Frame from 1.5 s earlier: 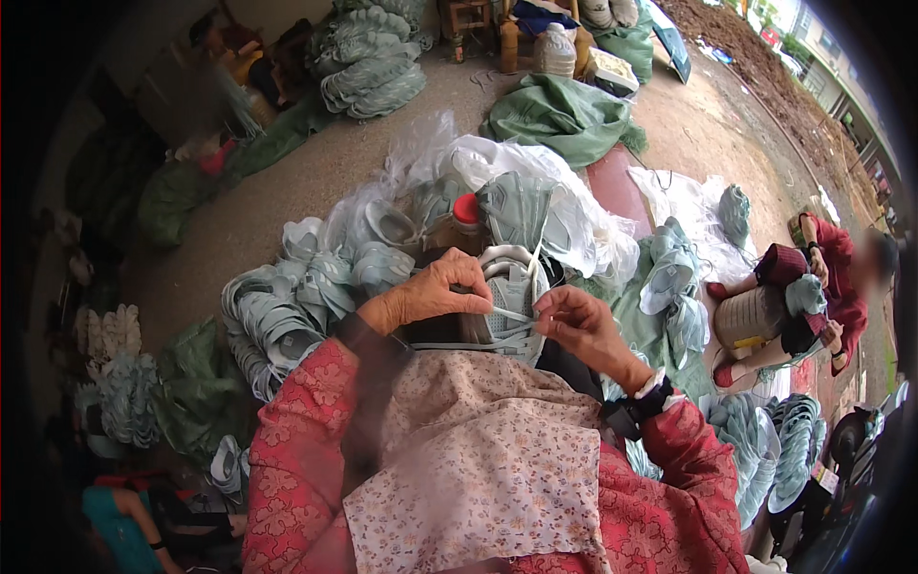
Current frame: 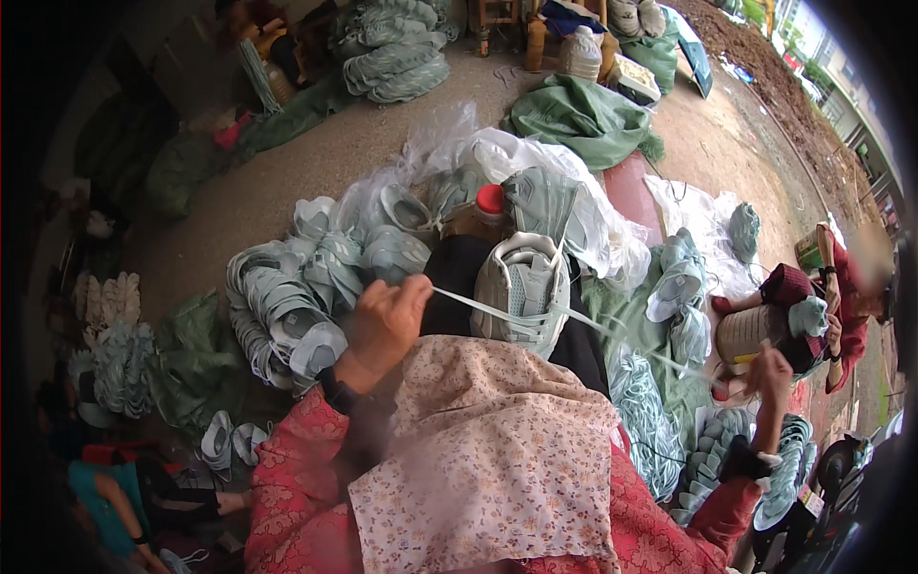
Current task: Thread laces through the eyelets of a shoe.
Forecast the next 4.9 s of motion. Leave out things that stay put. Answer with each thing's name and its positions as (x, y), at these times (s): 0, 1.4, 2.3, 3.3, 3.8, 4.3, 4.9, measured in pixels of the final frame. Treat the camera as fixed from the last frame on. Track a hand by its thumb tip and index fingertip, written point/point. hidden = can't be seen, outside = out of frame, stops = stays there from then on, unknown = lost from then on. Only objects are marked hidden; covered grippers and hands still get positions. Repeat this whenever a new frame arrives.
pale blue flat shoelace: (525, 320) (390, 342) (487, 330) (522, 327) (550, 281) (559, 308) (541, 327)
left hand: (429, 289)/(425, 290) (91, 309)/(83, 262) (495, 312)/(489, 317) (499, 328)/(490, 307) (509, 329)/(502, 321) (509, 317)/(522, 299) (532, 286)/(518, 265)
right hand: (766, 341)/(755, 358) (523, 344)/(521, 332) (514, 330)/(506, 319) (567, 266)/(559, 259) (692, 200)/(683, 207) (809, 301)/(808, 309) (592, 306)/(584, 310)

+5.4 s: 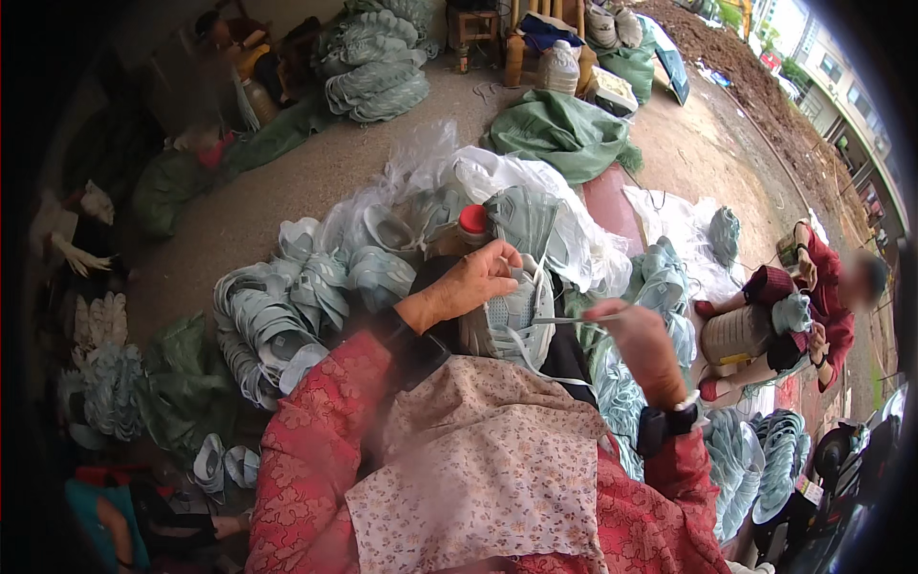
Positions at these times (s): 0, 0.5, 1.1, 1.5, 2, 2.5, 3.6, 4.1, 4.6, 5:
pale blue flat shoelace: (536, 324) (560, 327) (503, 324) (489, 343) (506, 332) (515, 333) (519, 337) (524, 323) (543, 324) (531, 326)
left hand: (514, 289)/(518, 276) (518, 353)/(517, 337) (114, 274)/(123, 305) (285, 284)/(302, 262) (500, 316)/(497, 313) (505, 326)/(503, 323) (504, 328)/(522, 275) (507, 319)/(516, 274) (515, 317)/(527, 278) (504, 331)/(510, 279)
right hand: (617, 320)/(610, 339) (783, 365)/(780, 363) (663, 311)/(655, 304) (544, 333)/(544, 328) (524, 329)/(525, 329) (533, 332)/(526, 334) (542, 334)/(537, 323) (605, 294)/(598, 280) (717, 305)/(709, 305) (562, 343)/(558, 334)

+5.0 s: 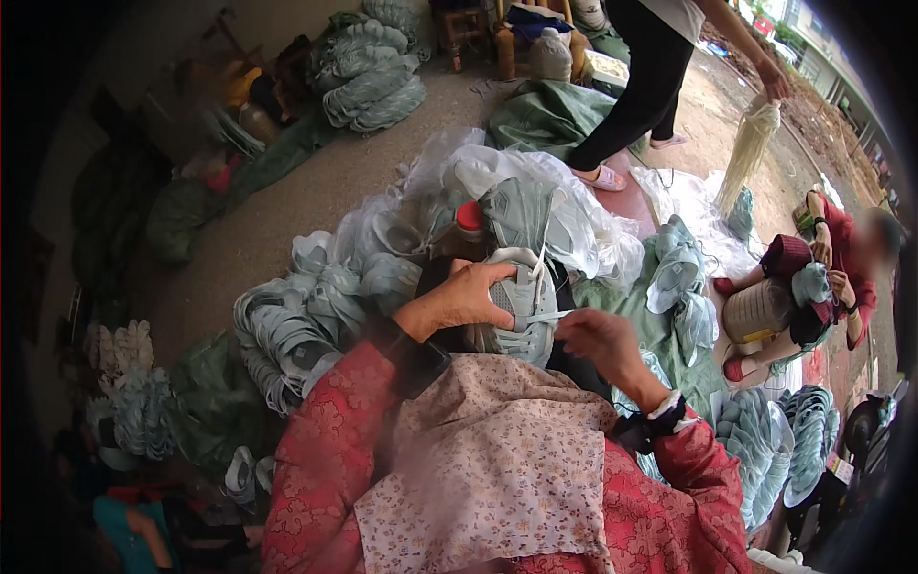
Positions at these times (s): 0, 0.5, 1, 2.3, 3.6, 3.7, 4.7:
pale blue flat shoelace: (534, 320) (519, 332) (516, 333) (517, 331) (511, 321) (512, 322) (512, 309)
left hand: (506, 327)/(511, 274) (504, 322)/(508, 274) (494, 332)/(510, 278) (501, 328)/(502, 317) (479, 346)/(471, 311) (476, 348)/(472, 313) (401, 295)/(418, 301)
right hand: (568, 335)/(562, 326) (535, 334)/(532, 327) (534, 333)/(530, 325) (529, 334)/(524, 322) (561, 312)/(558, 324) (561, 309)/(557, 322) (597, 302)/(583, 303)

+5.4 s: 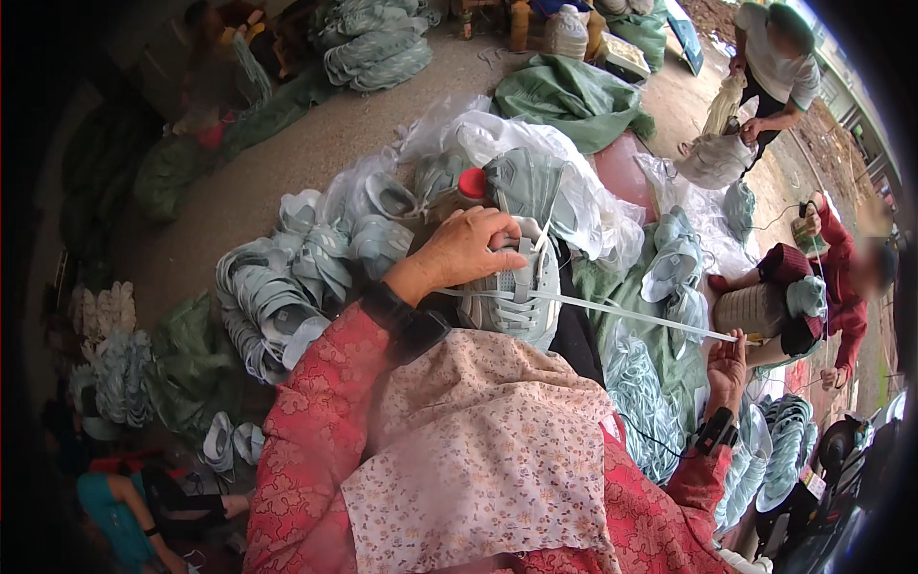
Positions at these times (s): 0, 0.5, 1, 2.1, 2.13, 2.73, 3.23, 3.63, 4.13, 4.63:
pale blue flat shoelace: (534, 297) (523, 300) (529, 300) (537, 309) (538, 308) (525, 303) (498, 252) (521, 306) (525, 302) (516, 295)
left hand: (519, 259)/(512, 237) (502, 270)/(489, 259) (524, 279)/(531, 266) (522, 299)/(536, 286) (522, 299)/(536, 285) (504, 249)/(504, 246) (374, 64)/(366, 49) (518, 288)/(524, 274) (515, 299)/(518, 285) (524, 271)/(515, 255)
right hand: (742, 338)/(739, 329) (652, 264)/(642, 260) (552, 295)/(550, 301) (552, 307)/(559, 282) (551, 307)/(559, 281) (555, 303)/(557, 279) (552, 288)/(549, 269) (541, 305)/(548, 314) (555, 301)/(548, 312) (576, 279)/(567, 275)

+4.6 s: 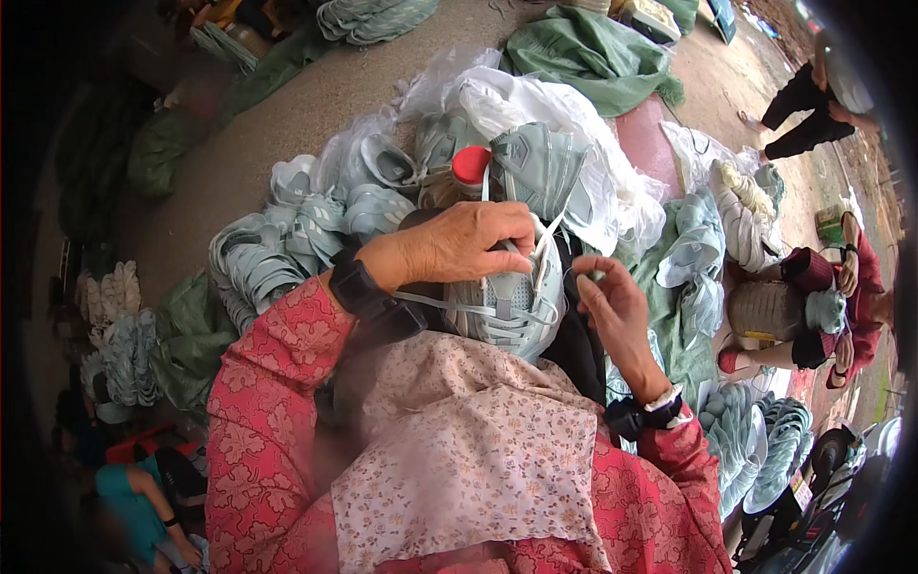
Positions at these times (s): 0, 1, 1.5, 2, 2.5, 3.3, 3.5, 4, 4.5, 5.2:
pale blue-grey sneaker upper: (508, 290) (493, 282) (493, 282) (485, 284) (493, 282) (496, 288) (486, 288) (513, 280) (509, 281) (505, 284)
pale blue flat shoelace: (514, 301) (509, 313) (472, 309) (438, 314) (488, 315) (491, 316) (502, 320) (515, 262) (544, 272) (518, 297)
left hand: (524, 275)/(515, 254) (367, 277)/(395, 268) (153, 278)/(155, 276) (334, 262)/(352, 265) (467, 311)/(459, 315) (478, 297)/(490, 262) (487, 314)/(488, 284) (504, 315)/(494, 299) (467, 323)/(478, 303) (521, 275)/(503, 265)
right hand: (584, 282)/(575, 273) (787, 322)/(768, 349) (607, 304)/(606, 295) (526, 291)/(515, 278) (513, 307)/(497, 284) (512, 303)/(501, 285) (530, 280)/(517, 267) (580, 171)/(558, 181) (783, 147)/(778, 140) (560, 291)/(575, 297)

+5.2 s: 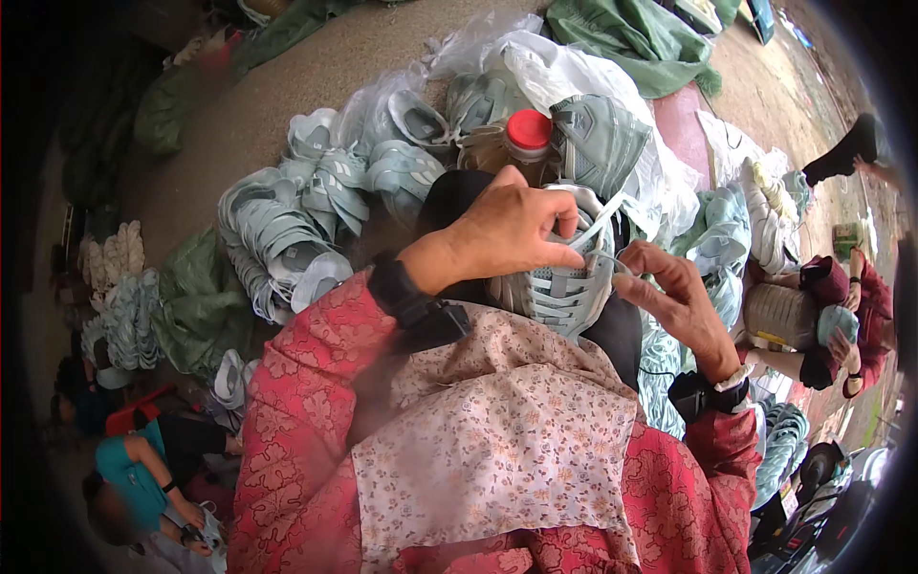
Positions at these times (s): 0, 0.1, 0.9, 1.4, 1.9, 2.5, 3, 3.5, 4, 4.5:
pale blue flat shoelace: (571, 281) (574, 278) (567, 282) (546, 237) (553, 268) (551, 279) (544, 292) (536, 287) (543, 289) (547, 286)
left hand: (574, 258)/(555, 244) (574, 261)/(561, 245) (603, 248)/(603, 258) (400, 72)/(380, 72) (529, 298)/(539, 286) (514, 317)/(519, 306) (476, 343)/(467, 326) (531, 241)/(526, 231) (538, 242)/(517, 242) (537, 246)/(538, 235)
right hand: (618, 281)/(629, 287) (631, 272)/(636, 281) (646, 292)/(640, 283) (589, 290)/(591, 282) (595, 328)/(597, 311) (587, 306)/(603, 295) (571, 345)/(601, 332) (559, 254)/(571, 238) (589, 241)/(594, 232) (630, 279)/(620, 249)

